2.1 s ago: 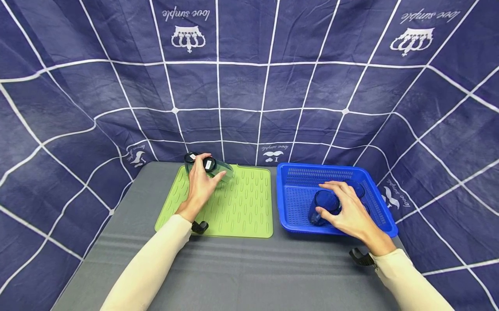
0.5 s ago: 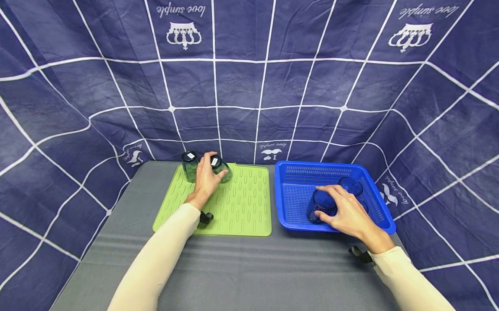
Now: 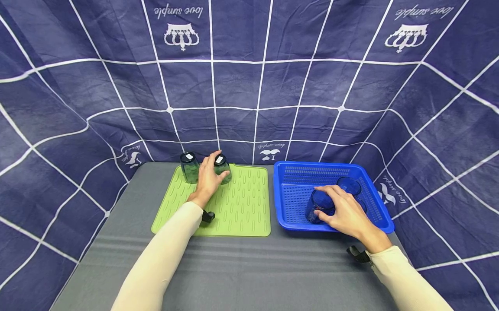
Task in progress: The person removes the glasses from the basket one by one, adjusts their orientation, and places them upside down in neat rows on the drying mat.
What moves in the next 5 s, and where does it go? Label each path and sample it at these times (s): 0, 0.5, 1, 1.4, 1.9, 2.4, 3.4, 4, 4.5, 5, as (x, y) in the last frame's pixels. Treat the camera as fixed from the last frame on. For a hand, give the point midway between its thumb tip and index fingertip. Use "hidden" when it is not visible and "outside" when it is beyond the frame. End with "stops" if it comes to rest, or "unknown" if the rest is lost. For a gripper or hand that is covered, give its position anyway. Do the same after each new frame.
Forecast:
right hand: (314, 202) (314, 201) (314, 201) (314, 201) (314, 200) (314, 200) (310, 196) (308, 195) stops

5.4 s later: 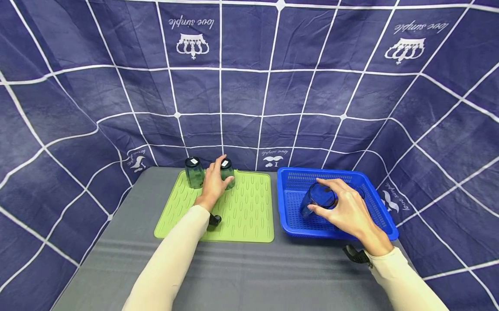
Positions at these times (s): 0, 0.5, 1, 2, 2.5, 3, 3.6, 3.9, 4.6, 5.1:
smoky green drinking glass: (317, 201) (318, 201) (317, 201) (314, 200) (314, 200) (312, 199) (309, 199) (308, 200) (306, 202) (301, 204)
left hand: (225, 166) (224, 167) (222, 167) (226, 172) (232, 177) (234, 180) (237, 183) (238, 186) (242, 192) (244, 194)
right hand: (313, 195) (313, 195) (313, 197) (312, 197) (312, 198) (310, 198) (308, 197) (308, 198) (306, 200) (302, 201)

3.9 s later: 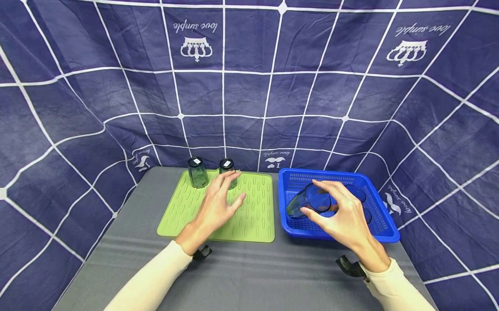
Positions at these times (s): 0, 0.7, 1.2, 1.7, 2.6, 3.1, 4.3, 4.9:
smoky green drinking glass: (308, 200) (305, 202) (301, 204) (297, 204) (287, 207) (284, 207) (273, 210) (270, 210)
left hand: (239, 186) (243, 192) (245, 194) (249, 197) (255, 204) (260, 210) (265, 214) (265, 213)
right hand: (307, 199) (306, 201) (302, 202) (298, 201) (288, 203) (287, 203) (281, 207) (285, 206)

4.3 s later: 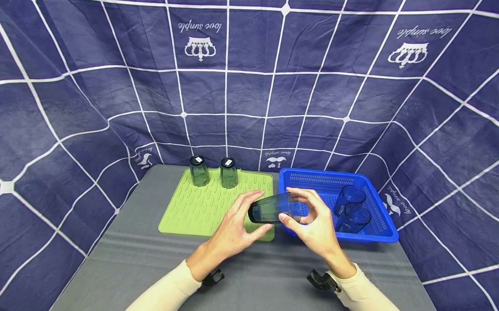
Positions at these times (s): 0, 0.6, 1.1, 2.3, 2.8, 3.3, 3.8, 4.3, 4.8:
smoky green drinking glass: (274, 208) (271, 208) (270, 206) (268, 206) (268, 206) (267, 206) stops
right hand: (281, 205) (285, 204) (286, 202) (286, 201) (284, 201) (284, 203) (284, 203) (285, 201) (290, 200)

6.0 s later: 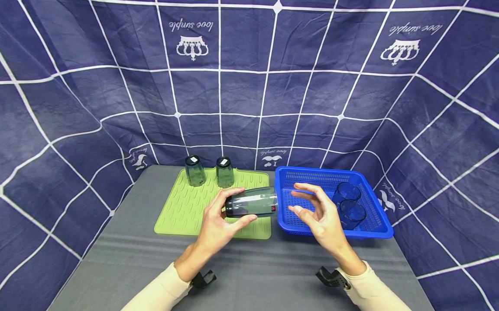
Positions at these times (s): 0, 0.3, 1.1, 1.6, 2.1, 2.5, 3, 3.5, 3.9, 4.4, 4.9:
smoky green drinking glass: (252, 202) (249, 200) (241, 196) (234, 195) (227, 193) (221, 192) (214, 192) (206, 191) (200, 190) (195, 191) (191, 193)
left hand: (247, 206) (244, 204) (233, 199) (227, 197) (222, 195) (215, 192) (207, 191) (198, 191) (193, 191) (186, 191) (181, 192)
right hand: (295, 199) (299, 199) (308, 198) (311, 197) (312, 197) (314, 196) (319, 194) (324, 191) (326, 190) (328, 188) (333, 187)

